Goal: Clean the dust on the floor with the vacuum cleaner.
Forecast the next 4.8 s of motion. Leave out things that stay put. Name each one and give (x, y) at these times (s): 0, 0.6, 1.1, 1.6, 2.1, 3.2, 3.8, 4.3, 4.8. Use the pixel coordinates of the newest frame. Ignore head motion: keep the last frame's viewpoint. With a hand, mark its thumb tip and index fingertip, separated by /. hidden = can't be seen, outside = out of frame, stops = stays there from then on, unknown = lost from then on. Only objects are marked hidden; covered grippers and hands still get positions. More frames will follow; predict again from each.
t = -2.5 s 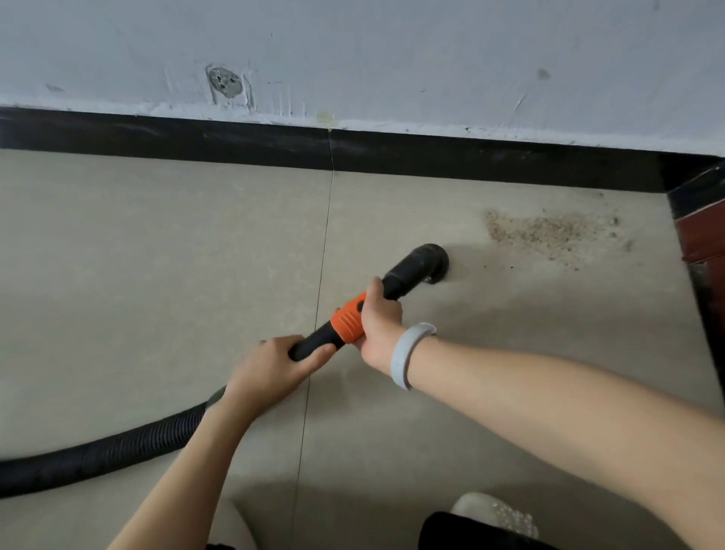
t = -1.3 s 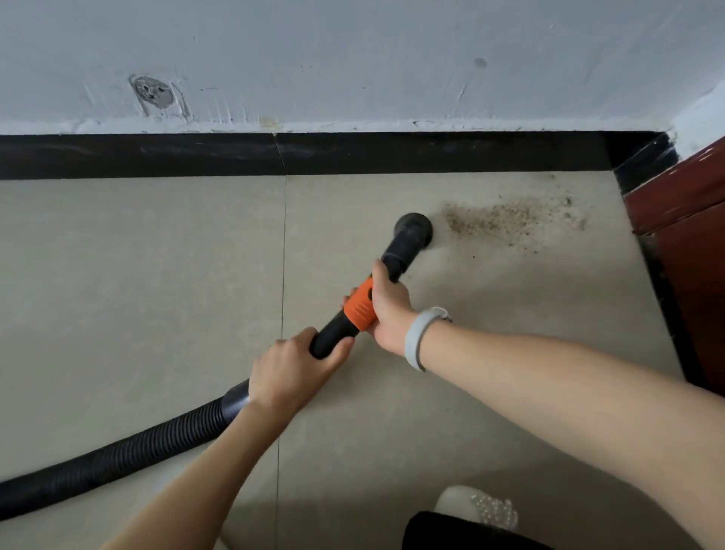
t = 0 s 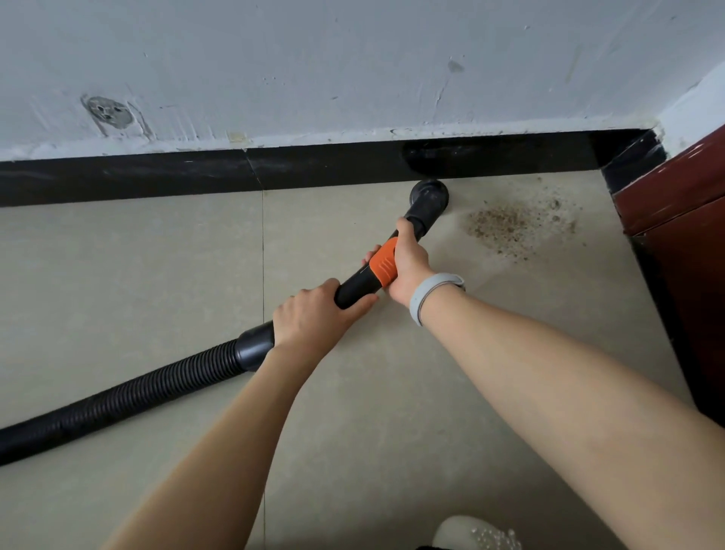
black vacuum hose with orange-collared handle and brush nozzle: (383, 264) (285, 285) (342, 293) (466, 331) (587, 360) (434, 316) (543, 305) (538, 297) (451, 306)
left hand: (373, 292)/(336, 306) (276, 318)/(245, 345) (331, 320)/(302, 347) (455, 357)/(416, 372) (574, 386)/(524, 379) (425, 348)/(390, 365) (536, 333)/(493, 343) (532, 325)/(492, 333) (445, 336)/(414, 355)
right hand: (390, 223)/(385, 245) (284, 239)/(283, 263) (351, 246)/(341, 271) (477, 286)/(468, 310) (595, 316)/(583, 338) (437, 269)/(433, 295) (541, 265)/(534, 286) (537, 255)/(531, 277) (450, 262)/(449, 282)

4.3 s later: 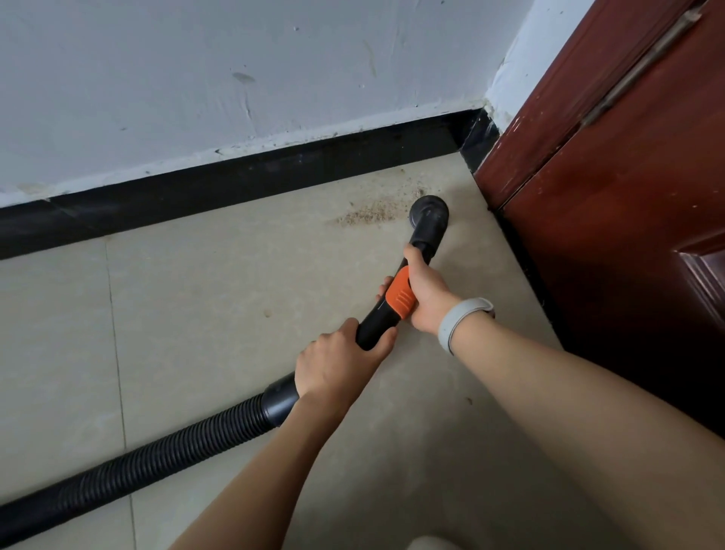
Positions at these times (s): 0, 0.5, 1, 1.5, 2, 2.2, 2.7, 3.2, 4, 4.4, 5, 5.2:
black vacuum hose with orange-collared handle and brush nozzle: (400, 294) (311, 323) (336, 296) (410, 265) (382, 252) (354, 265) (249, 294) (239, 317) (244, 315) (333, 262) (405, 214) (415, 226)
left hand: (391, 325)/(358, 341) (302, 358)/(275, 385) (325, 328)/(298, 353) (401, 293)/(369, 311) (372, 281)/(341, 298) (345, 295)/(313, 314) (241, 330)/(209, 359) (234, 357)/(208, 384) (237, 356)/(211, 390) (323, 302)/(293, 321) (393, 242)/(366, 254) (402, 252)/(374, 264)
right hand: (396, 250)/(395, 273) (307, 276)/(310, 297) (331, 250)/(331, 274) (405, 224)/(402, 248) (377, 212)/(374, 235) (351, 222)/(350, 244) (243, 249)/(248, 270) (228, 271)/(234, 293) (237, 270)/(240, 294) (331, 225)/(330, 244) (416, 180)/(407, 195) (430, 191)/(420, 208)

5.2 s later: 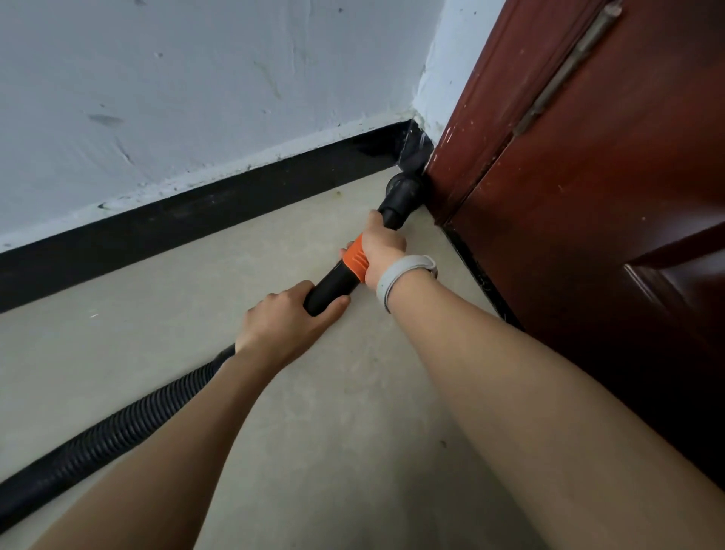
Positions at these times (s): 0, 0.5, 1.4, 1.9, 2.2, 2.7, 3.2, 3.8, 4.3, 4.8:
black vacuum hose with orange-collared handle and brush nozzle: (356, 260) (380, 336) (306, 543) (321, 380) (388, 415) (374, 284) (270, 302) outside outside outside
left hand: (344, 293)/(314, 310) (355, 372)/(325, 366) outside/(216, 542) (290, 448)/(253, 441) (351, 476)/(314, 457) (349, 334)/(314, 324) (244, 355)/(210, 356) outside outside outside
right hand: (367, 217)/(360, 237) (400, 287)/(387, 304) (356, 484)/(338, 494) (336, 318)/(321, 343) (408, 356)/(404, 372) (377, 236)/(367, 262) (277, 245)/(272, 276) outside/(4, 414) (34, 505)/(74, 520) outside

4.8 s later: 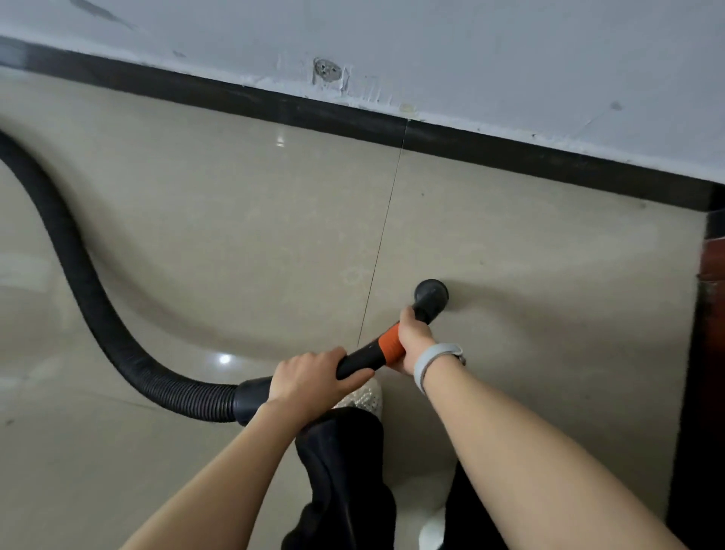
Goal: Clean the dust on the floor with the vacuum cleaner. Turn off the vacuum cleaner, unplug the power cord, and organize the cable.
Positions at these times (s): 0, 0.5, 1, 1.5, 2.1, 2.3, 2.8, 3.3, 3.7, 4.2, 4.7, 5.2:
black vacuum hose with orange-collared handle and brush nozzle: (391, 344) (327, 314) (405, 250) (476, 249) (379, 332) (151, 330) hidden hidden hidden hidden hidden hidden
left hand: (371, 366)/(342, 367) (316, 339)/(293, 359) (391, 274)/(367, 285) (457, 276)/(429, 275) (343, 393)/(295, 414) outside unknown
right hand: (404, 306)/(398, 332) (333, 269)/(344, 292) (406, 213)/(405, 234) (475, 216)/(470, 238) (382, 267)/(378, 299) (191, 183)/(229, 249) unknown

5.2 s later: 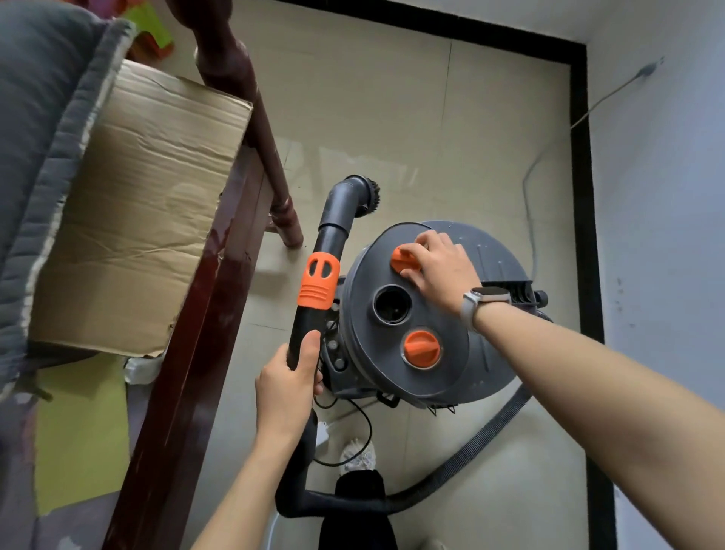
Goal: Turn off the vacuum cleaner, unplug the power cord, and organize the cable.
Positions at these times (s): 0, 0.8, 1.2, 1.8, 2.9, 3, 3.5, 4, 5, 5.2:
black vacuum hose with orange-collared handle and brush nozzle: (318, 281) (353, 266) (638, 203) outside (719, 311) (694, 325) (605, 303) (593, 305) (612, 320) (612, 320)
left hand: (310, 329)/(316, 364) (338, 311)/(334, 345) (363, 362)/(352, 333) (483, 243)/(468, 201) (542, 206)/(575, 179) (528, 234)/(560, 213) (539, 279)/(545, 268) (530, 280)/(530, 267) (451, 339)/(437, 278) (471, 312)/(440, 259)
right hand: (404, 264)/(402, 244) (363, 267)/(330, 241) (505, 234)/(510, 195) (662, 284)/(682, 249) (595, 278)/(586, 299) (595, 292)/(583, 300) (539, 324)/(553, 298) (524, 325)/(552, 301) (486, 297)/(462, 275) (484, 272)/(459, 247)

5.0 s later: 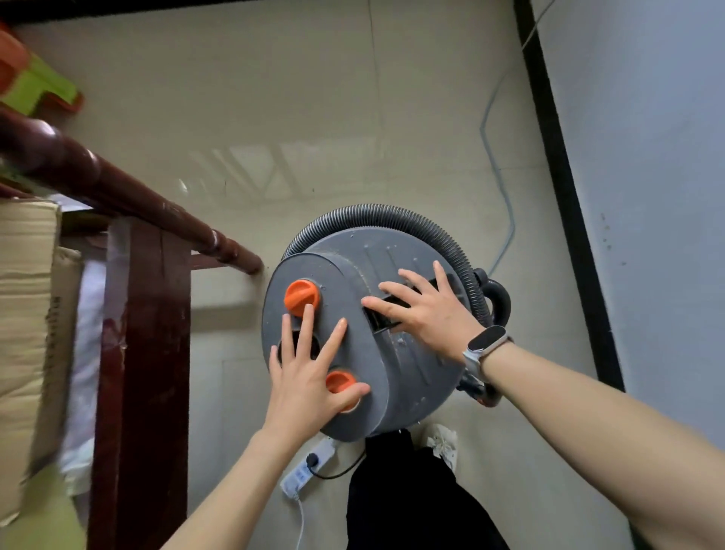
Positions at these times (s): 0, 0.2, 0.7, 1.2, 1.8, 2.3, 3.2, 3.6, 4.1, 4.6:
black power cord with plug: (343, 472) (343, 472) (343, 472) (343, 472) (360, 457) (336, 443) outside outside (283, 509) (280, 506)
left hand: (365, 384)/(341, 316) (380, 350)/(340, 293) (344, 372)/(309, 340) (298, 516)/(282, 496) (305, 473)/(298, 460) (325, 476)/(310, 462) outside outside (225, 509)/(233, 484) (198, 454)/(199, 460)
right hand: (401, 322)/(374, 301) (401, 287)/(367, 268) (392, 343)/(370, 305) (329, 483)/(321, 467) (320, 470)/(323, 471) (333, 451)/(335, 457) outside outside (299, 480)/(287, 489) (308, 410)/(287, 426)

